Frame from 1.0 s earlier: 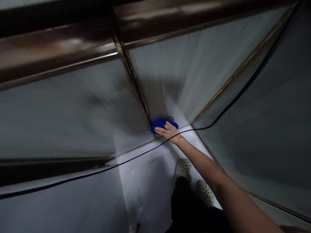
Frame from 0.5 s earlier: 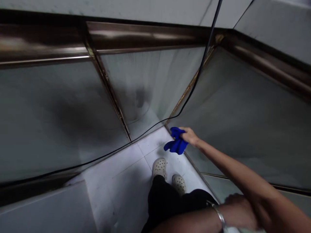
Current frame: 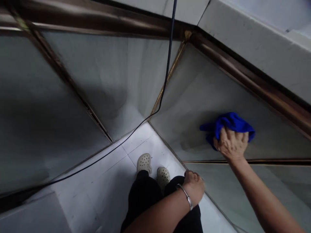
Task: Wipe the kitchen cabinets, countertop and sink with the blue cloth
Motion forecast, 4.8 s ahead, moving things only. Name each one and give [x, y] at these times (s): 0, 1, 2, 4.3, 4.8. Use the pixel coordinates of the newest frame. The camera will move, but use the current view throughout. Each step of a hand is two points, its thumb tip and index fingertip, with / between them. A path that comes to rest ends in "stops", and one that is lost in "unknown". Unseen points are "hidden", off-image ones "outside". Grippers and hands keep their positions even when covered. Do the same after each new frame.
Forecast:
blue cloth: [229, 128] [179, 149] [163, 127] [211, 162] [234, 151]
left hand: [197, 184]/[196, 185] [213, 178]/[213, 177] [214, 162]/[225, 172] [214, 193]/[213, 197] unknown
right hand: [213, 134]/[218, 121] [179, 153]/[173, 150] [161, 132]/[158, 129] [209, 170]/[203, 163] [223, 155]/[224, 146]

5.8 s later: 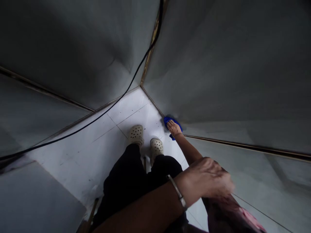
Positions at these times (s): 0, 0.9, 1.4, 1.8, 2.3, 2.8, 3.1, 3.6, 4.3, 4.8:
blue cloth: [172, 126] [308, 146] outside [243, 91] [201, 71] outside outside outside outside outside
left hand: [225, 186]/[217, 187] [189, 132]/[197, 141] [189, 141]/[197, 148] [184, 145]/[193, 149] [188, 136]/[197, 142] [188, 133]/[195, 139] [185, 137]/[193, 142] [189, 149]/[194, 152] [189, 151]/[195, 148] [185, 146]/[191, 144]
right hand: [169, 128]/[166, 124] [292, 147]/outside [292, 127]/outside [230, 93]/[245, 71] [197, 77]/[194, 59] outside outside [306, 73]/outside unknown

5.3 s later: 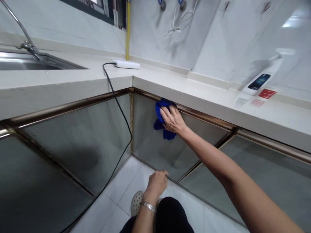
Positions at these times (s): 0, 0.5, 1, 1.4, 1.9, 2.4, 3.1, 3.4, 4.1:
blue cloth: [166, 118] [213, 139] [202, 134] [166, 117] [143, 108] [158, 115] [220, 142] [213, 139] [198, 129]
left hand: [163, 177]/[168, 175] [162, 181]/[165, 179] [170, 181]/[172, 180] [170, 180]/[172, 181] [171, 179]/[173, 180] [162, 180]/[164, 179] [163, 179]/[164, 177] [167, 179]/[168, 177] [162, 177]/[163, 174]
right hand: [163, 122]/[159, 108] [209, 141]/[207, 127] [196, 137]/[196, 123] [162, 123]/[159, 109] [143, 111]/[136, 101] [157, 117]/[152, 105] [214, 145]/[213, 132] [206, 141]/[209, 127] [197, 128]/[190, 123]

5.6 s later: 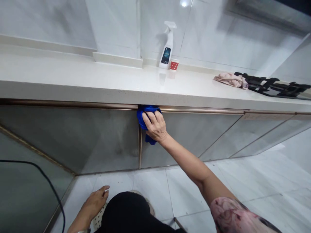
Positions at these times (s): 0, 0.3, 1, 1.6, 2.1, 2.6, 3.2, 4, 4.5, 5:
blue cloth: [148, 121] [170, 122] [164, 122] [161, 125] [152, 154] [147, 165] [134, 166] outside hidden hidden
left hand: [106, 190]/[109, 187] [105, 193]/[109, 190] [115, 190]/[118, 185] [115, 192]/[116, 187] [117, 190]/[120, 186] [123, 196]/[126, 187] [119, 190]/[124, 188] outside unknown
right hand: [147, 123]/[140, 114] [167, 125]/[163, 115] [159, 127]/[158, 114] [150, 134]/[150, 124] [150, 161]/[144, 162] [142, 175]/[135, 178] [131, 175]/[129, 178] outside/[74, 223] outside outside

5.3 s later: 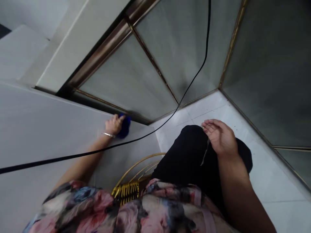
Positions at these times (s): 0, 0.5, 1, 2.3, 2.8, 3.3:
blue cloth: [123, 126] [139, 135] [141, 170] [118, 158] [102, 149] [82, 137]
left hand: [119, 120]/[124, 116] [138, 134]/[143, 132] [145, 168]/[144, 165] [116, 157]/[124, 150] unknown
right hand: [212, 120]/[210, 122] [223, 124]/[220, 124] [224, 123]/[221, 124] [227, 126]/[226, 124] stops

